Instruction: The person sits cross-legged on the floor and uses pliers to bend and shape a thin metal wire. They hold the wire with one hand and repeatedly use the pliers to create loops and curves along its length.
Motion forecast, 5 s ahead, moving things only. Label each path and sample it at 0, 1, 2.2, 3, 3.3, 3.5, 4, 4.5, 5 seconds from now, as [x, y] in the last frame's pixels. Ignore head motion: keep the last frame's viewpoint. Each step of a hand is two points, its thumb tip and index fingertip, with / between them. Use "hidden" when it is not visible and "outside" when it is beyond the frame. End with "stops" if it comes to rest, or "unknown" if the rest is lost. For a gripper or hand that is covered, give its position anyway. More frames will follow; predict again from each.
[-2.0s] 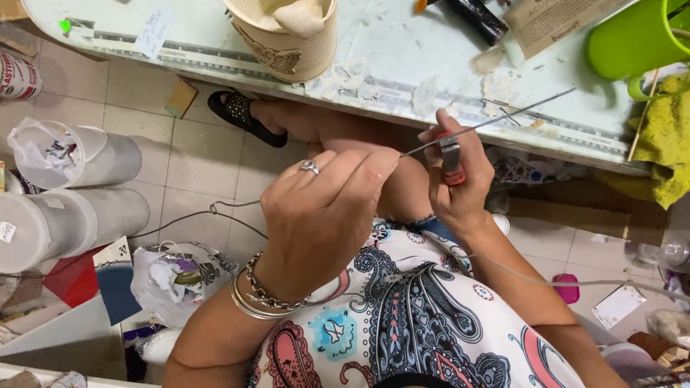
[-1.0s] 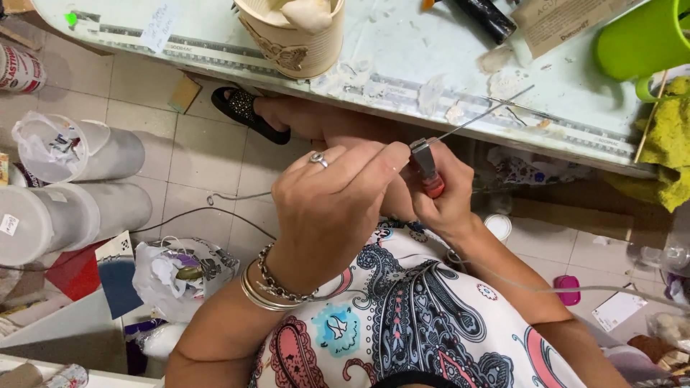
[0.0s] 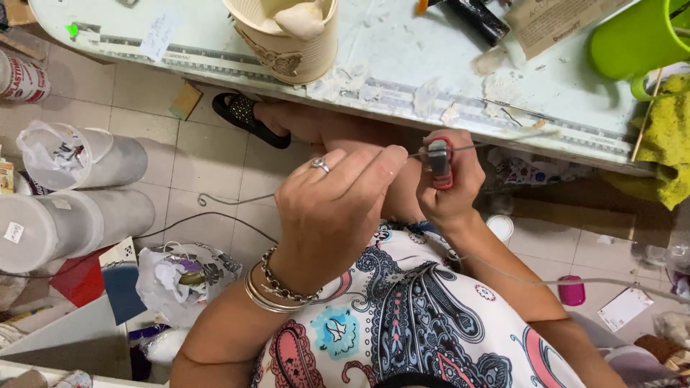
thin metal wire: [388, 162] [408, 156] [395, 154] [376, 160] [379, 163] [381, 164] [377, 171] [379, 174] [371, 184]
red-handled pliers: [440, 165] [437, 165] [463, 156] [451, 167] [466, 163] [465, 161] [461, 163] [449, 168] [446, 178]
left hand: [382, 153]/[400, 151] [369, 160]/[384, 158] [356, 167]/[370, 161] [382, 143]/[398, 145] [391, 151]/[405, 147] [391, 154]/[410, 144] [392, 158]/[424, 144] [401, 159]/[424, 150] [388, 170]/[426, 165]
right hand: [435, 152]/[429, 145] [421, 155]/[417, 147] [440, 152]/[436, 135] [435, 166]/[433, 130] [453, 152]/[453, 121] [454, 148]/[451, 120] [450, 156]/[442, 160] [431, 158]/[434, 129] [432, 170]/[426, 164]

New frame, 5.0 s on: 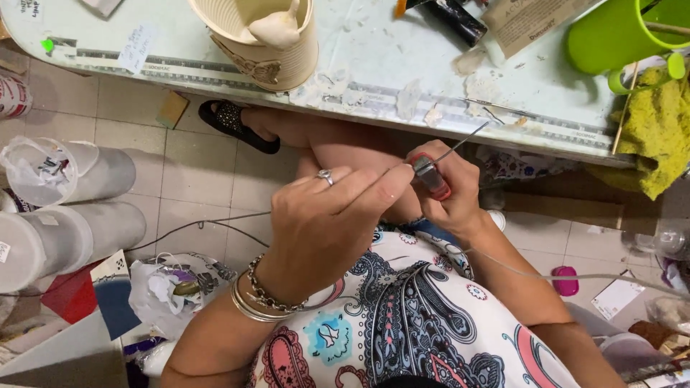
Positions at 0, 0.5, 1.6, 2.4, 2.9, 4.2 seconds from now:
red-handled pliers: [431, 179] [442, 171] [442, 172] [433, 169] [449, 165] [446, 164]
left hand: [369, 176]/[406, 169] [376, 175]/[403, 167] [379, 177]/[410, 170] [389, 177]/[409, 158] [390, 174]/[409, 157] [378, 165]/[417, 150]
right hand: [417, 172]/[411, 166] [421, 160]/[415, 136] [425, 165]/[419, 161] [416, 161]/[412, 132] [422, 156]/[426, 128] [426, 154]/[432, 120]

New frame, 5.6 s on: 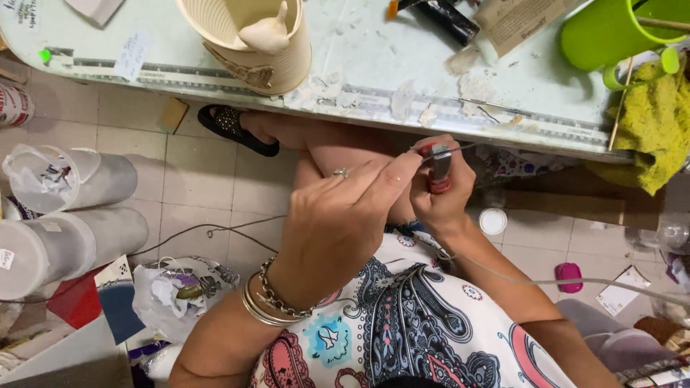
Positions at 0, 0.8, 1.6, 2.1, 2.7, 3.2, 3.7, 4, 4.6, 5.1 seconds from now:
thin metal wire: [356, 188] [355, 192] [387, 162] [392, 162] [407, 169] [415, 168] [423, 147] [425, 150] [433, 143] [433, 139]
red-handled pliers: [439, 169] [441, 174] [509, 135] [467, 154] [458, 164] [461, 164] [449, 157] [421, 167] [423, 168] [439, 164]
left hand: [377, 177]/[415, 152] [367, 174]/[404, 160] [325, 165]/[364, 164] [356, 160]/[376, 157] [365, 176]/[389, 166] [356, 173]/[393, 166] [340, 171]/[360, 163] [349, 173]/[368, 167] [349, 170]/[366, 162] [350, 155]/[364, 152]
right hand: [423, 157]/[418, 152] [418, 174]/[413, 148] [469, 142]/[466, 126] [440, 151]/[443, 117] [440, 146]/[439, 146] [439, 150]/[434, 153] [428, 152]/[426, 120] [414, 155]/[411, 126] [415, 156]/[404, 146] [434, 165]/[421, 157]

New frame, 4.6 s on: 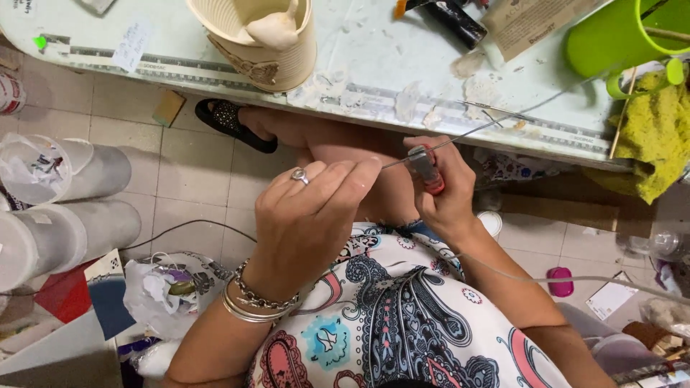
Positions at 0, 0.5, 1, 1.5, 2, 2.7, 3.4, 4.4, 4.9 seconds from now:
thin metal wire: [440, 145] [440, 141] [448, 128] [472, 130] [486, 132] [485, 129] [476, 122] [445, 110] [442, 117]
red-handled pliers: [427, 170] [443, 167] [423, 165] [437, 160] [444, 157] [447, 160] [419, 170] [430, 153] [393, 169]
left hand: [355, 171]/[373, 163] [357, 156]/[371, 153] [341, 171]/[357, 163] [348, 179]/[365, 183] [352, 186]/[370, 195] [353, 200]/[375, 201] [349, 190]/[367, 195] [324, 187]/[340, 175] [326, 186]/[351, 193]
right hand: [419, 158]/[408, 148] [437, 168]/[425, 159] [401, 165]/[399, 134] [424, 150]/[426, 116] [427, 138]/[420, 131] [421, 146]/[421, 152] [408, 160]/[395, 134] [407, 156]/[403, 132] [391, 158]/[380, 130]

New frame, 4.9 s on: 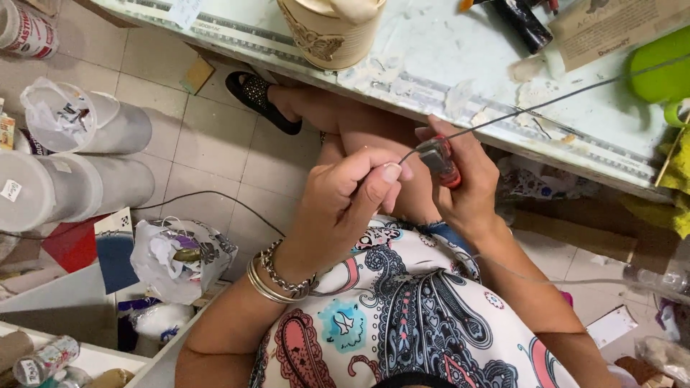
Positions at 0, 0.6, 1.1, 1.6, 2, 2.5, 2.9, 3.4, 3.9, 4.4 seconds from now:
thin metal wire: [512, 114] [516, 123] [482, 109] [495, 118] [500, 114] [498, 116] [507, 112] [508, 105] [502, 104] [480, 104]
red-handled pliers: [440, 163] [430, 169] [418, 182] [433, 169] [444, 164] [445, 173] [423, 178] [458, 158] [443, 163] [472, 143]
left hand: [387, 167]/[407, 179] [395, 173]/[399, 160] [383, 181]/[392, 172] [375, 176]/[388, 182] [372, 175]/[381, 190] [372, 177]/[377, 190] [380, 172]/[385, 165] [380, 171]/[380, 156] [368, 168]/[374, 161] [360, 168]/[369, 164]
right hand: [438, 152]/[435, 122] [435, 163]/[429, 159] [416, 180]/[412, 172] [420, 164]/[423, 130] [426, 159]/[433, 125] [422, 169]/[429, 171] [412, 175]/[414, 167] [432, 158]/[435, 149] [424, 169]/[423, 155] [446, 147]/[448, 135]

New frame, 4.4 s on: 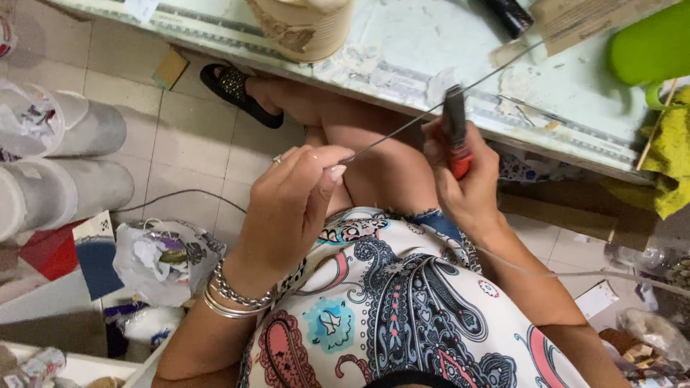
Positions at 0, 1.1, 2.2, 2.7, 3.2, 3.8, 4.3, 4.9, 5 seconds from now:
thin metal wire: [464, 93] [460, 122] [480, 120] [476, 112] [483, 115] [479, 114] [487, 117] [491, 130] [490, 122]
red-handled pliers: [456, 133] [420, 156] [408, 161] [409, 161] [399, 167] [387, 169] [420, 157] [419, 165] [435, 155]
left hand: [340, 166]/[350, 161] [326, 175]/[344, 186] [355, 172]/[352, 194] [348, 177]/[359, 190] [361, 178]/[355, 193] [344, 182]/[361, 195] [343, 180]/[361, 192] [314, 172]/[335, 197] [309, 171]/[330, 198]
right hand: [430, 138]/[431, 125] [408, 145]/[409, 114] [396, 149]/[392, 150] [397, 150]/[388, 129] [393, 160]/[390, 158] [376, 162]/[371, 150] [396, 147]/[394, 127] [393, 152]/[395, 123] [412, 144]/[411, 115]

